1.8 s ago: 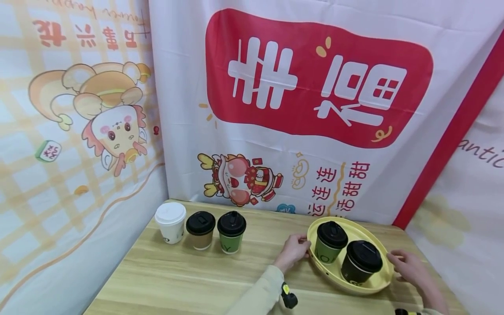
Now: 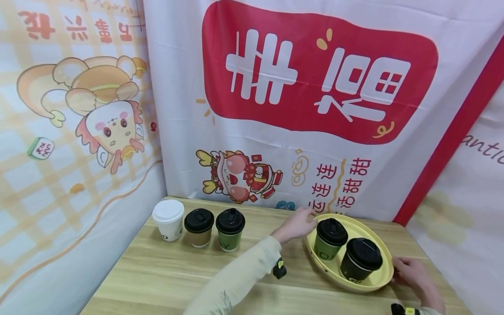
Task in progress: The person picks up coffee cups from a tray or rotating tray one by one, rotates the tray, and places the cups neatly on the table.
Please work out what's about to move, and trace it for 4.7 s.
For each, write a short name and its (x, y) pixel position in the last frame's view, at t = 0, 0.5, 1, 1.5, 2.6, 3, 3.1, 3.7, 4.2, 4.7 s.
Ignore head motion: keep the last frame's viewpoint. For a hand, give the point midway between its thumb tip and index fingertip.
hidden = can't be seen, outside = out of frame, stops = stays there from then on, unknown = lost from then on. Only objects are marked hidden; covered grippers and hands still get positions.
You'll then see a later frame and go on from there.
green paper cup with black lid: (330, 239) (330, 239) (329, 241) (329, 242) (303, 229) (288, 234) (284, 234) (272, 237) (266, 236) (266, 235)
left hand: (314, 216) (328, 221) (337, 229) (338, 229) (300, 209) (288, 215) (285, 216) (277, 221) (272, 221) (273, 219)

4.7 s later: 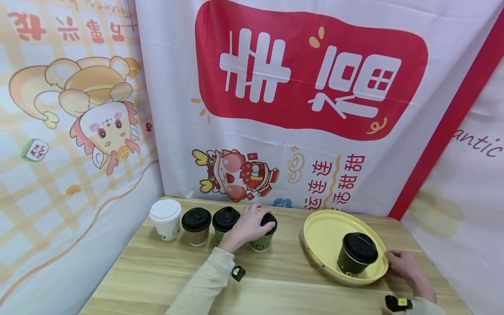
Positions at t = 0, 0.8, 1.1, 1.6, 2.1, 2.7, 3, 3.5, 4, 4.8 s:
left hand: (269, 216) (292, 207) (297, 209) (300, 217) (300, 226) stops
right hand: (381, 254) (381, 254) (381, 254) (381, 253) (380, 254) (379, 254) (381, 254) (382, 252) (380, 262) (373, 277)

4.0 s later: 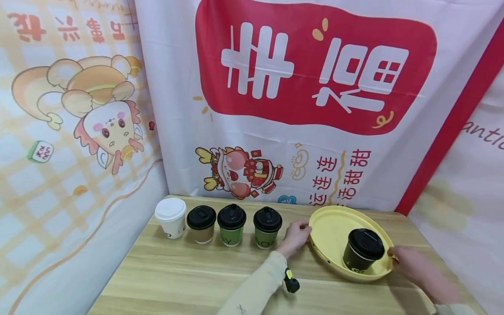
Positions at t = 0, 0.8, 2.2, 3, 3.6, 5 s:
right hand: (387, 259) (381, 274) (374, 280) (363, 278) (366, 280) (393, 234)

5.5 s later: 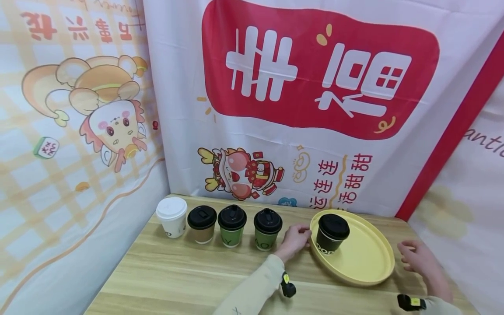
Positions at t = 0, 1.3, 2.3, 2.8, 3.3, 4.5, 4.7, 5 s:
black paper cup with black lid: (332, 234) (332, 234) (332, 234) (332, 234) (334, 235) (325, 226) (319, 224) (309, 228)
left hand: (307, 228) (305, 219) (333, 216) (343, 224) (344, 229) (330, 212) (324, 209) (314, 213)
right hand: (396, 241) (387, 253) stops

